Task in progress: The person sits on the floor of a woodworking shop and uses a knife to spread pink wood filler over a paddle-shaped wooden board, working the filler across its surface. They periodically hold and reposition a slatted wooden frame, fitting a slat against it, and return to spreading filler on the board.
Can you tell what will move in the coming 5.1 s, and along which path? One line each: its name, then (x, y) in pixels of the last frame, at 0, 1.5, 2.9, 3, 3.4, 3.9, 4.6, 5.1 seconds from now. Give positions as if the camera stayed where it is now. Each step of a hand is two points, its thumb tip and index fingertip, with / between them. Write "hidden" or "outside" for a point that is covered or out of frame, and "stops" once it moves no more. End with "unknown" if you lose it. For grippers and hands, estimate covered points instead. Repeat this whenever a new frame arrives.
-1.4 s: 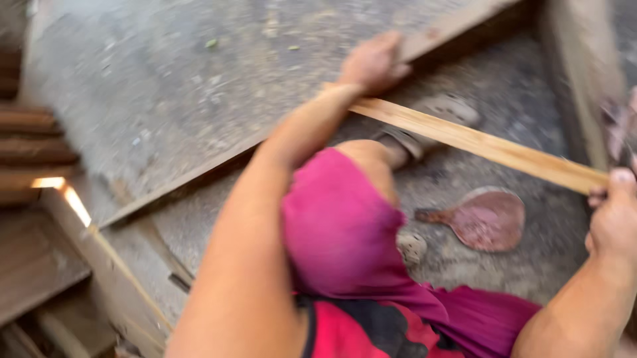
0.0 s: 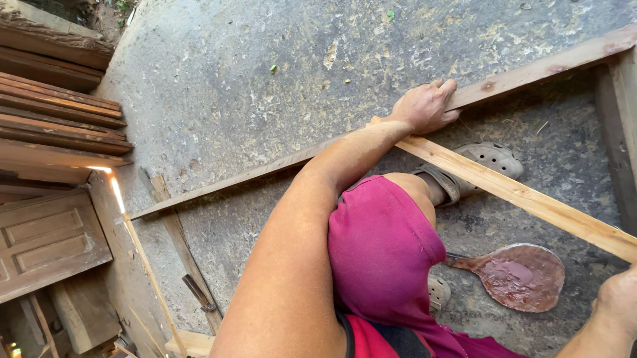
knife with dark handle: hidden (630, 210) (634, 213) (636, 221) (617, 203) (625, 202) (636, 221) (636, 218)
left hand: (459, 111)/(450, 90) (447, 111)/(438, 94) stops
right hand: outside/(616, 260) (590, 240)/(623, 226) (597, 239)/(626, 225) (604, 243)/(634, 229) (577, 221)/(607, 209) (597, 230)/(623, 215) (605, 245)/(621, 233) (609, 249)/(623, 235)

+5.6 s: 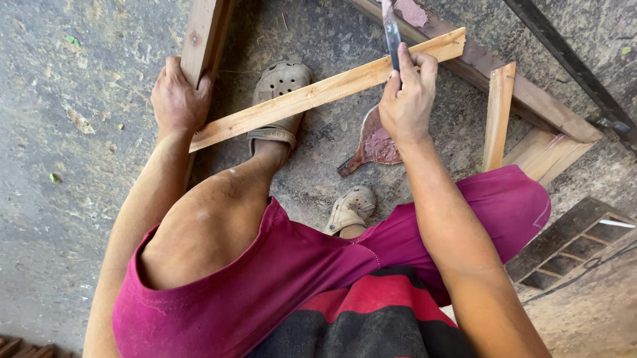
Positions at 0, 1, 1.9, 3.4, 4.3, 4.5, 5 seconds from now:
knife with dark handle: (392, 35) (369, 23) hidden (378, 23) (381, 29) (379, 26) (384, 25)
right hand: (395, 75)/(402, 42) (361, 68)/(370, 38) (365, 66)/(365, 41) (377, 62)/(382, 38) (385, 71)/(389, 44) (382, 69)/(388, 38) (387, 68)/(394, 38)

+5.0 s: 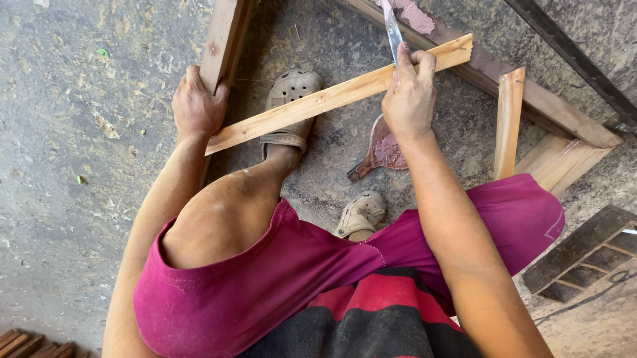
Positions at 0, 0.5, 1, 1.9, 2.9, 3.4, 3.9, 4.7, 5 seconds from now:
knife with dark handle: (393, 32) (388, 33) (363, 37) (395, 37) (399, 40) (409, 31) (420, 21) hidden hidden
left hand: (225, 81)/(203, 77) (224, 80)/(202, 76) (224, 82)/(203, 79) (225, 81)/(201, 70) (225, 83)/(203, 78) (225, 81)/(209, 81) (223, 85)/(207, 79) (215, 85)/(193, 80) (213, 87)/(193, 83)
right hand: (395, 73)/(403, 44) (379, 75)/(390, 48) (356, 73)/(367, 43) (397, 73)/(398, 55) (409, 70)/(410, 58) unknown

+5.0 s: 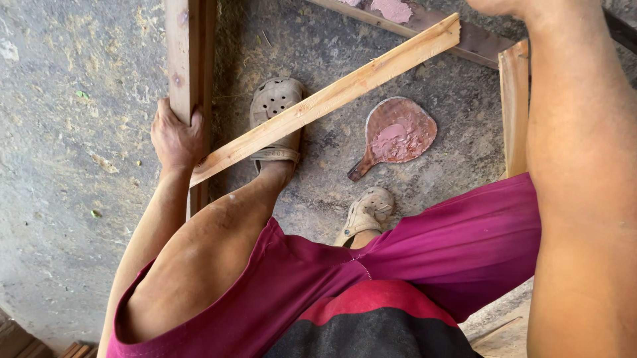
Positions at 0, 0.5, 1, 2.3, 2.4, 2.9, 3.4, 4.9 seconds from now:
knife with dark handle: hidden hidden (413, 25) (461, 19) (471, 33) (433, 30) (457, 27) (473, 24)
right hand: (480, 5)/(479, 4) (489, 2)/(489, 6) (421, 55)/(421, 32) (480, 46)/(471, 28) (480, 38)/(468, 33) (436, 52)/(446, 40) (462, 51)/(471, 23) (492, 22)/(484, 13)

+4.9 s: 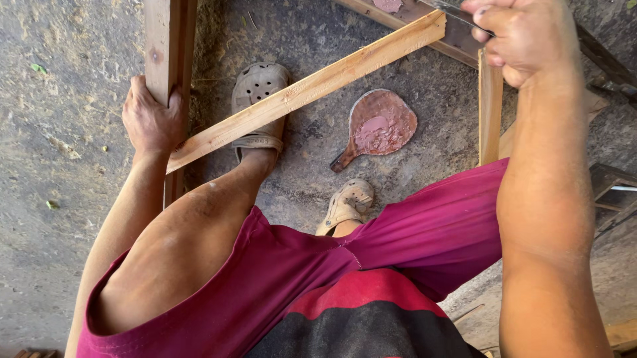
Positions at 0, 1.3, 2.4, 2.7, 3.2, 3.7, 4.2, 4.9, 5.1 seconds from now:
knife with dark handle: (462, 17) (430, 12) (406, 14) (418, 14) (407, 17) (446, 25) (400, 29) (433, 7) (421, 10)
right hand: (480, 17)/(473, 7) (443, 16)/(436, 12) (425, 38)/(417, 22) (435, 42)/(429, 24) (423, 40)/(416, 19) (458, 42)/(450, 21) (400, 61)/(409, 35) (451, 12)/(449, 14) (447, 22)/(440, 18)

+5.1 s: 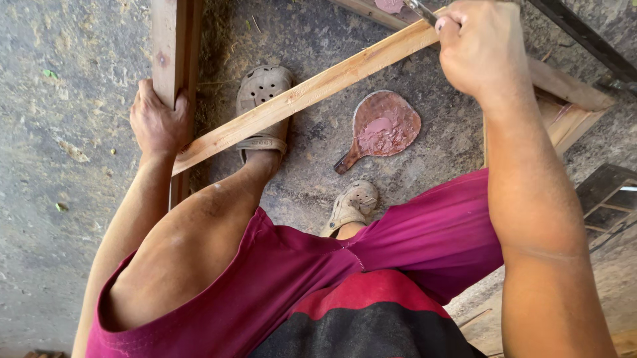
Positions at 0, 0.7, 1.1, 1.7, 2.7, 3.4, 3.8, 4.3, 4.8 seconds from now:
knife with dark handle: (423, 12) (403, 24) (415, 19) (416, 21) (404, 36) (440, 37) (514, 94) (410, 166) (397, 168)
left hand: (180, 92)/(159, 90) (179, 91)/(158, 90) (178, 91)/(157, 90) (179, 92)/(158, 90) (178, 93)/(157, 89) (178, 93)/(157, 90) (171, 95)/(151, 90) (151, 100)/(118, 77) (147, 98)/(115, 75)
right hand: (448, 23)/(442, 20) (418, 63)/(417, 46) (433, 37)/(427, 25) (433, 41)/(424, 22) (405, 61)/(408, 34) (444, 57)/(445, 30) (539, 113)/(531, 100) (417, 175)/(415, 167) (406, 177)/(403, 169)

